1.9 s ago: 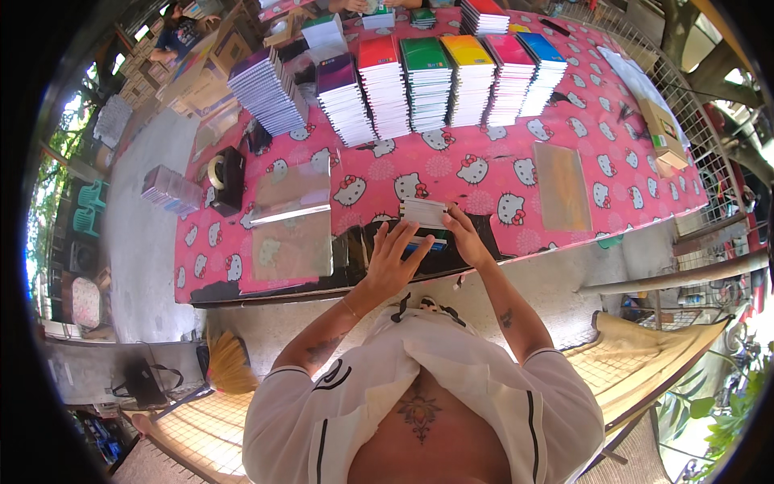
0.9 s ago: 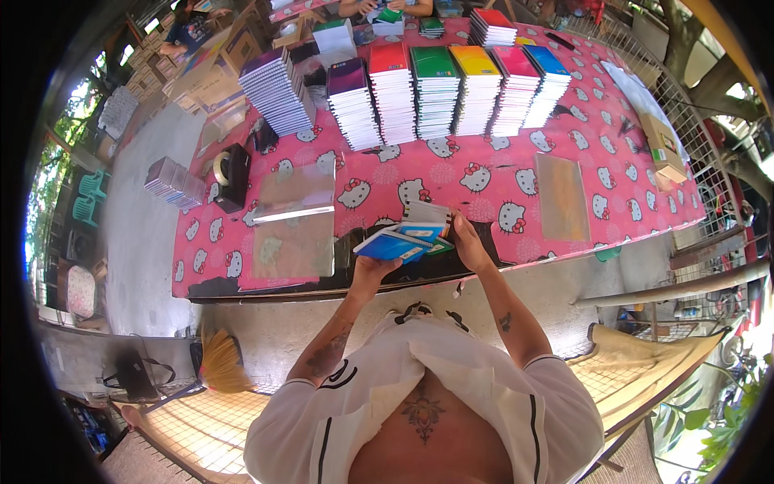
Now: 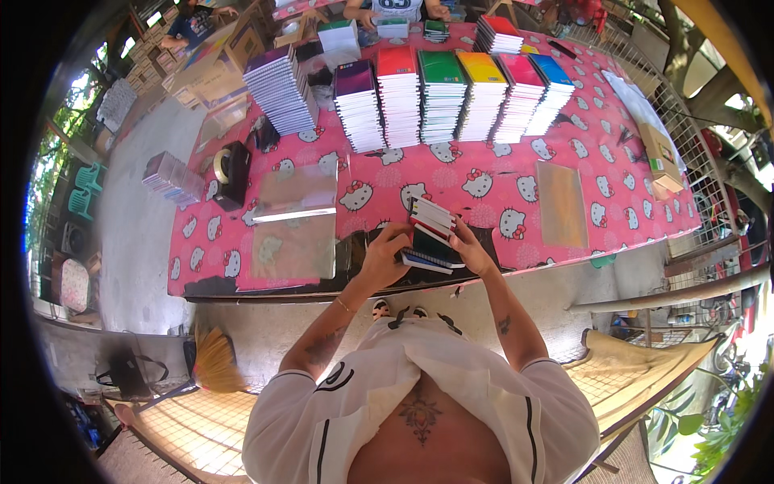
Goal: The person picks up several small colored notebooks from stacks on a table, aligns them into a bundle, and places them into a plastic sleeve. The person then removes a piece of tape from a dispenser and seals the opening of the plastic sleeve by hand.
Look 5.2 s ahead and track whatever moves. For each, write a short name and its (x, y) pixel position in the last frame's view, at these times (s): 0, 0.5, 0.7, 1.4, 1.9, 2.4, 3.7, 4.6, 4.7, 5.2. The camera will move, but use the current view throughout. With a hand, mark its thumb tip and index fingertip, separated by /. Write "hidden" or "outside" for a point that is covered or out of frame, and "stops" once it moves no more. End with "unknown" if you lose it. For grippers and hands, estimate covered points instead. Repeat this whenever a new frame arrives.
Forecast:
bundle of small spiral notebooks: (431, 235) (425, 239) (422, 237) (425, 236) (436, 242) (436, 239) (294, 216) stops
left hand: (408, 253)/(406, 246) (410, 257)/(399, 216) (418, 255)/(408, 210) (422, 259)/(412, 219) (441, 261)/(431, 196) (434, 259)/(428, 224) (273, 202)/(279, 216) (271, 262)/(275, 259) (272, 260)/(276, 256) (262, 226)/(264, 220)
right hand: (446, 236)/(441, 213) (435, 258)/(438, 215) (420, 262)/(441, 216) (413, 257)/(439, 219) (415, 259)/(435, 225) (424, 258)/(449, 227) (316, 205)/(327, 208) (324, 251)/(321, 244) (320, 251)/(317, 243) (325, 221)/(327, 212)

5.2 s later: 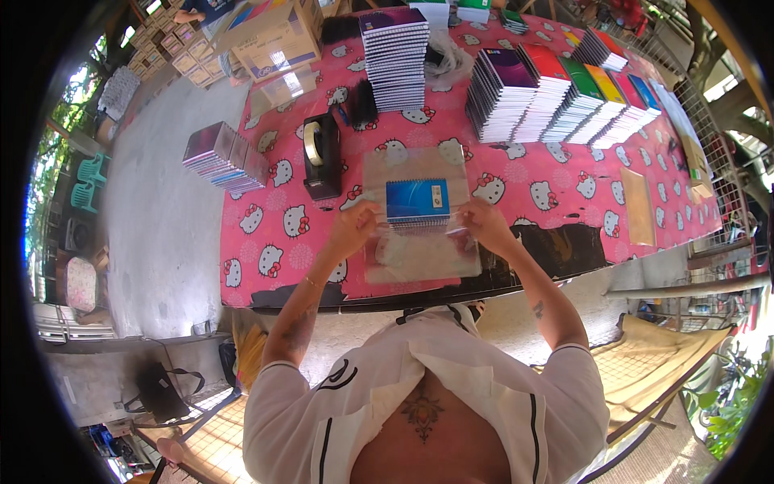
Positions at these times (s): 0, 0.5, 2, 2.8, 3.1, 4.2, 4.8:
left hand: (376, 218)/(376, 211) (385, 176)/(386, 172) (414, 215)/(415, 202) (322, 198)/(311, 186) (308, 181)/(308, 176) (369, 185)/(367, 186) (420, 227)/(408, 218)
right hand: (463, 215)/(463, 205) (406, 243)/(406, 214) (420, 230)/(424, 199) (437, 223)/(431, 207) (436, 224)/(430, 208) (432, 227)/(427, 212) (419, 206)/(415, 189)

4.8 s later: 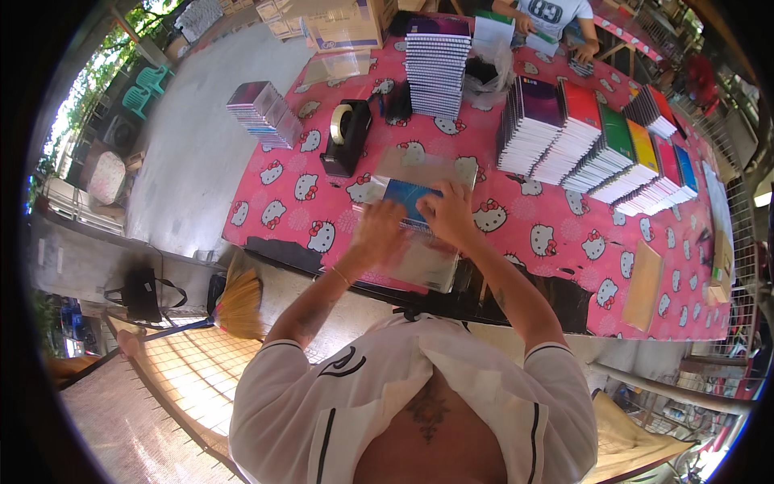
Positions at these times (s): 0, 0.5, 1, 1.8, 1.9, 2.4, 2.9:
bundle of small spiral notebooks: (411, 202) (419, 208) (404, 206) (413, 206) (419, 206) (418, 205) (413, 218)
left hand: (413, 229)/(405, 216) (374, 190)/(373, 178) (330, 163)/(331, 161) (393, 185)/(401, 180) (408, 186)/(414, 181) (415, 186)/(415, 157) (405, 217)/(416, 194)
right hand: (418, 209)/(422, 192) (443, 185)/(440, 176) (407, 210)/(405, 190) (432, 212)/(445, 182) (432, 229)/(436, 196) (431, 187)/(431, 174) (419, 222)/(420, 194)

